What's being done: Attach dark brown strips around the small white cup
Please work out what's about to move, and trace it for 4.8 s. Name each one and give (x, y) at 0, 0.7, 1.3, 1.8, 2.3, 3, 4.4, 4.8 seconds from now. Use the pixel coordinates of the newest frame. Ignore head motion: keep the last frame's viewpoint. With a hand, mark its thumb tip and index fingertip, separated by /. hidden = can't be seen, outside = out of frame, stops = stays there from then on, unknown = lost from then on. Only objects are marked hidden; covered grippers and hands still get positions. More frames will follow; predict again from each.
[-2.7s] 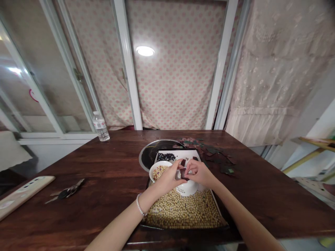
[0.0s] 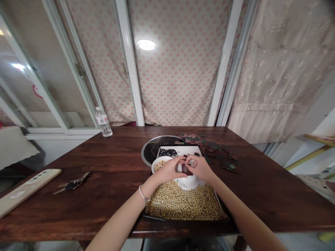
right hand: (187, 168)/(187, 168) (186, 168)/(186, 168) (186, 166)/(187, 167) (186, 166)/(186, 168) (183, 166)/(182, 168) (185, 187)/(183, 190) (185, 186)/(182, 190) (189, 176)/(186, 178)

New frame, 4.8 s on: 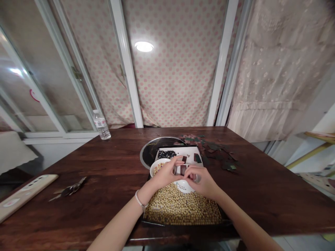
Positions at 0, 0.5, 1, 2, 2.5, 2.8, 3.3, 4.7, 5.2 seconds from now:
left hand: (185, 180)/(184, 158) (186, 180)/(184, 158) (185, 177)/(183, 157) (184, 174)/(182, 157) (184, 176)/(184, 158) (184, 178)/(185, 158) (184, 179)/(185, 159) (187, 181)/(187, 162) (186, 181)/(187, 164)
right hand: (188, 178)/(186, 181) (193, 169)/(191, 169) (193, 170)/(190, 168) (191, 171)/(189, 171) (198, 168)/(198, 166) (199, 169)/(198, 168) (196, 170)/(194, 170) (186, 179)/(190, 177) (193, 191)/(191, 196)

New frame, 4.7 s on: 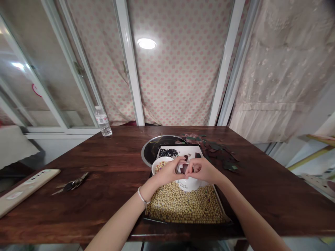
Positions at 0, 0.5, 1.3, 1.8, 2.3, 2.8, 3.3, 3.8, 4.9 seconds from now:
right hand: (187, 177)/(192, 175) (195, 189)/(192, 194) (194, 193)/(194, 196) (185, 168)/(187, 166) (187, 169)/(187, 169) (187, 168)/(187, 169) (188, 167)/(189, 166) (188, 167)/(190, 166) (187, 167)/(193, 169)

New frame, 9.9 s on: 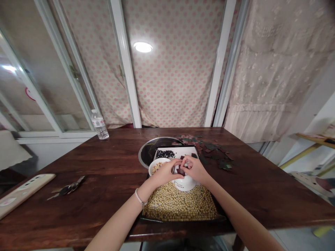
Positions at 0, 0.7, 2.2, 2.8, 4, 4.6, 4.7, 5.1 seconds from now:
right hand: (183, 169)/(184, 167) (186, 161)/(188, 162) (187, 169)/(187, 168) (188, 173)/(187, 170) (186, 172)/(186, 170) stops

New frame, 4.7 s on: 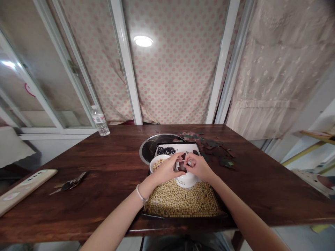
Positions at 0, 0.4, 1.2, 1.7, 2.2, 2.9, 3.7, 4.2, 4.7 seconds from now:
left hand: (184, 175)/(185, 156) (184, 175)/(186, 156) (184, 179)/(184, 159) (184, 179)/(184, 160) (184, 178)/(184, 159) (184, 177)/(185, 160) (184, 178)/(184, 160) (185, 181)/(184, 157) (159, 144)/(161, 140)
right hand: (186, 168)/(186, 165) (185, 167)/(185, 165) (185, 168)/(184, 167) (184, 168)/(182, 164) (184, 166)/(184, 163) (184, 168)/(183, 165) (184, 167)/(183, 163) (184, 165)/(186, 161) (172, 157)/(173, 155)

